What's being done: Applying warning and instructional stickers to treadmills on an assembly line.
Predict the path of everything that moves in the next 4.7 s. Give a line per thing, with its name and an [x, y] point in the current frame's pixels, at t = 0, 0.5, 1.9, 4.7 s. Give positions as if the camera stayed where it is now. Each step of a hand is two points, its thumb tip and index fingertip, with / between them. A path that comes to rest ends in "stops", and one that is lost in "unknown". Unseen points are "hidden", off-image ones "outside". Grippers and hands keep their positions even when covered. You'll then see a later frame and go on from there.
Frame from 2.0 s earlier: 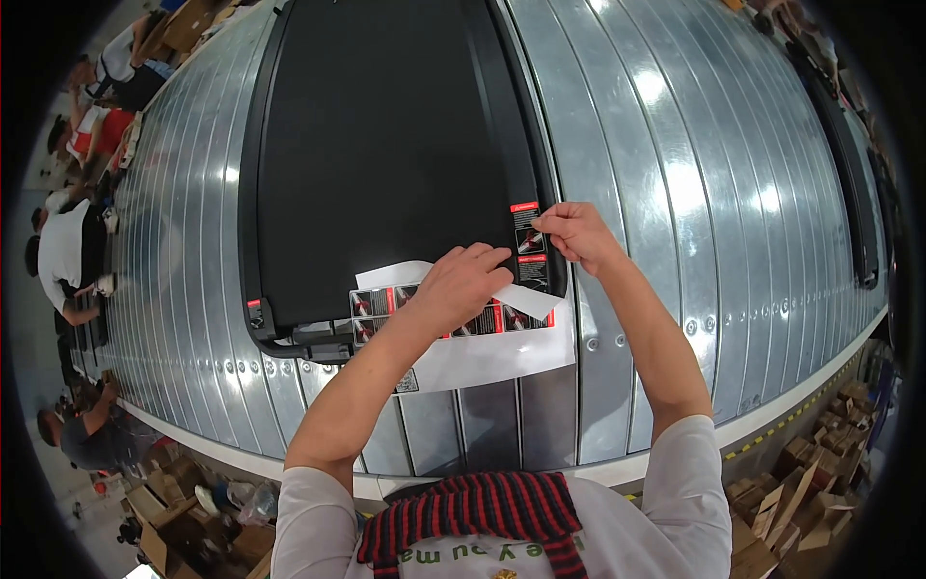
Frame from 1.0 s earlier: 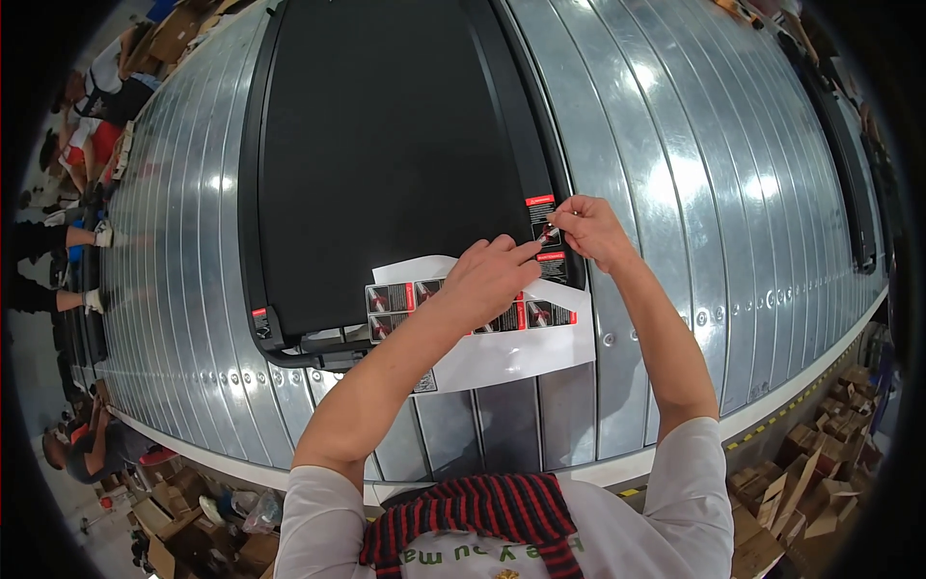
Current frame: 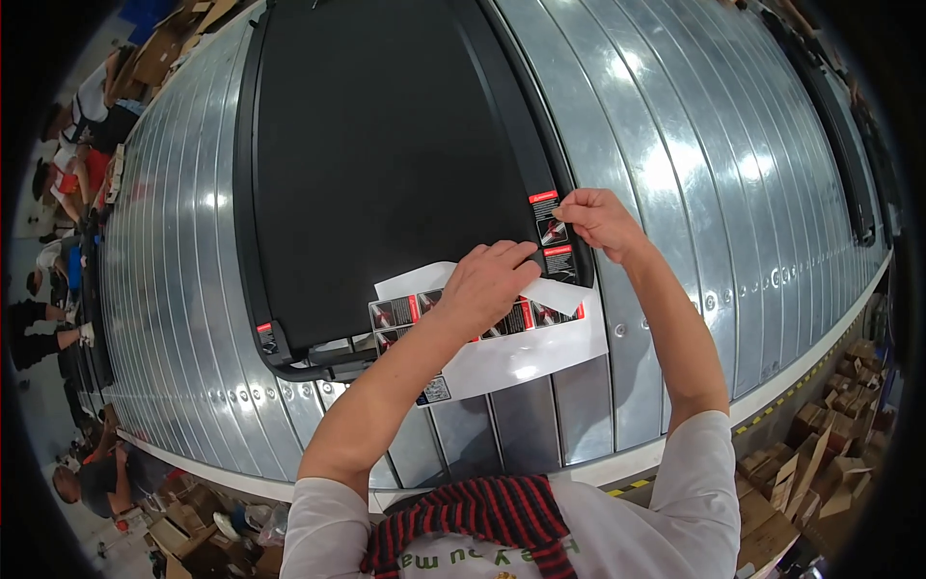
bunch of white sticker sheets: [493, 340] [491, 337] [493, 334] [168, 538]
QR code sticker: [437, 388] [434, 387] [435, 384] outside
red and black warning sticker: hidden hidden [559, 307] [144, 529]
left hand: [508, 284]/[526, 274] [514, 280]/[527, 274] [532, 274]/[531, 273] [163, 543]/[153, 520]

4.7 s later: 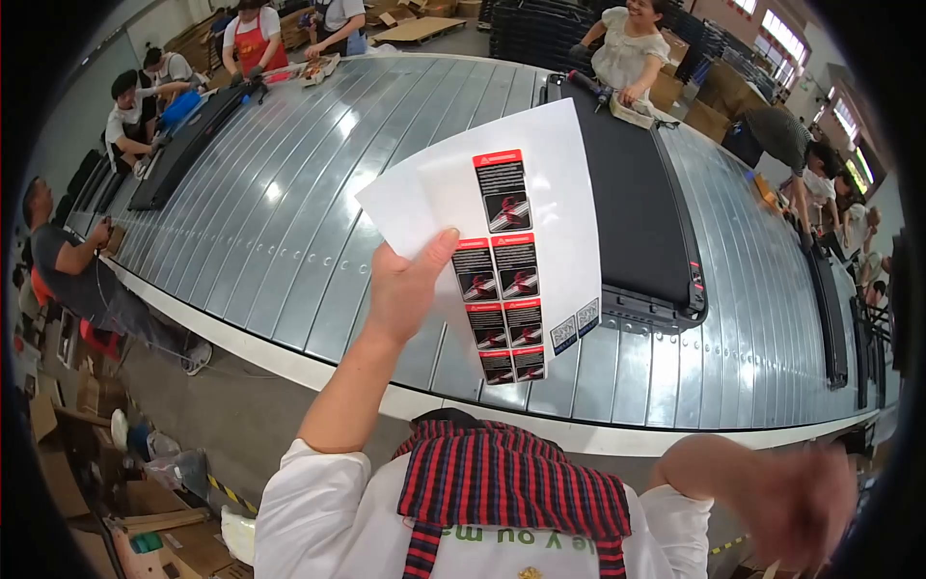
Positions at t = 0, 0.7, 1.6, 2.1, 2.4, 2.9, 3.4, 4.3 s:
bunch of white sticker sheets: [492, 232] [502, 219] [446, 201] [518, 215] [540, 234] [499, 248] [531, 258] [539, 248]
QR code sticker: [587, 317] [582, 300] [515, 251] hidden hidden hidden [552, 301] [576, 299]
red and black warning sticker: [503, 191] [526, 259] [439, 202] [510, 250] [538, 269] [490, 242] [547, 235] [537, 254]
left hand: [453, 232]/[458, 213] [487, 271]/[487, 255] [454, 249]/[462, 237] [534, 299]/[537, 279] [563, 318]/[558, 292] [509, 290]/[507, 271] [553, 281]/[547, 286] [522, 285]/[518, 286]
right hand: [812, 503]/[805, 496] [578, 214]/[569, 215] [508, 280]/[513, 268] [570, 314]/[568, 302] [593, 322]/[589, 313] [583, 292]/[576, 294] [573, 311]/[574, 299] [595, 303]/[597, 299]

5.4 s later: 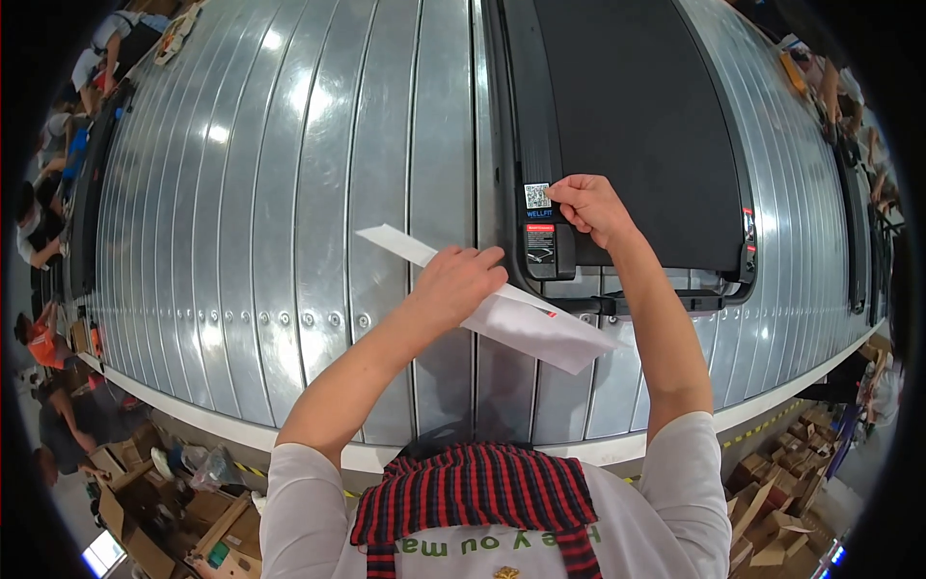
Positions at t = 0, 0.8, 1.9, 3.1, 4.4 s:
bunch of white sticker sheets: [506, 311] [518, 311] [513, 305] [431, 417] [174, 468]
red and black warning sticker: hidden [536, 302] [536, 298] hidden [184, 484]
left hand: [482, 286]/[487, 282] [495, 271]/[500, 268] [497, 262]/[499, 260] [385, 403]/[401, 392] [199, 503]/[193, 495]
right hand: [550, 190]/[555, 197] [550, 190]/[554, 199] [551, 193]/[555, 199] [525, 202]/[532, 192] unknown

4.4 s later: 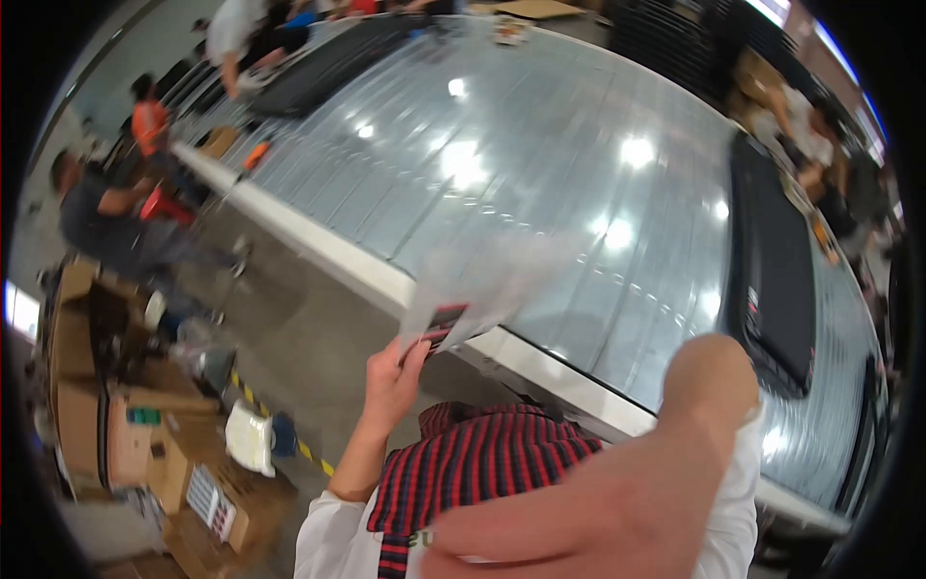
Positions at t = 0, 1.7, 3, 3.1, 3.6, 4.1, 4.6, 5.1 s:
bunch of white sticker sheets: [470, 289] [358, 161] [375, 124] [371, 123] [393, 129] [446, 142] [439, 132] [432, 139]
red and black warning sticker: [447, 317] [363, 168] [367, 147] [365, 147] [438, 151] [404, 149] [464, 143] hidden
left hand: [431, 353]/[439, 337] [343, 165]/[357, 173] [371, 134]/[380, 142] [367, 134]/[377, 141] [388, 137]/[399, 143] [437, 153]/[429, 163] [420, 144]/[424, 148] [395, 157]/[404, 161]
right hand: outside [375, 167]/[377, 165] [372, 145]/[378, 145] [371, 146]/[376, 147] [445, 158]/[439, 162] [424, 158]/[423, 147] [469, 156]/[473, 149] [465, 139]/[486, 124]

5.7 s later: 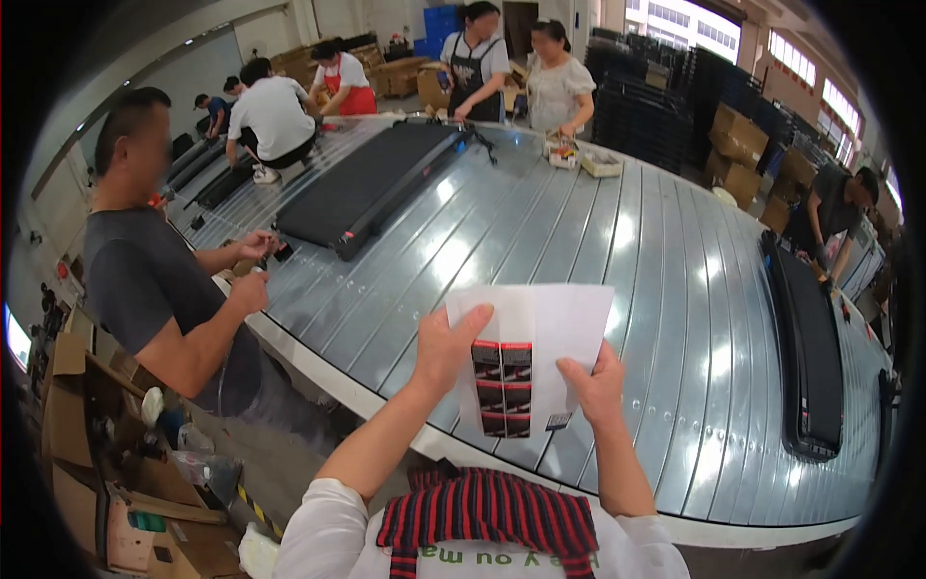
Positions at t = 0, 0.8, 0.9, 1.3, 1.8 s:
bunch of white sticker sheets: [525, 362] [442, 444] [435, 448] [447, 460] [526, 423]
red and black warning sticker: hidden [466, 391] [460, 410] [451, 416] [606, 400]
left hand: [487, 308]/[492, 304] [435, 451]/[442, 438] [424, 456]/[431, 441] [413, 455]/[430, 441] [498, 420]/[515, 410]
right hand: [563, 362]/[576, 331] [491, 444]/[480, 415] [480, 452]/[471, 425] [488, 463]/[465, 431] [605, 437]/[613, 406]

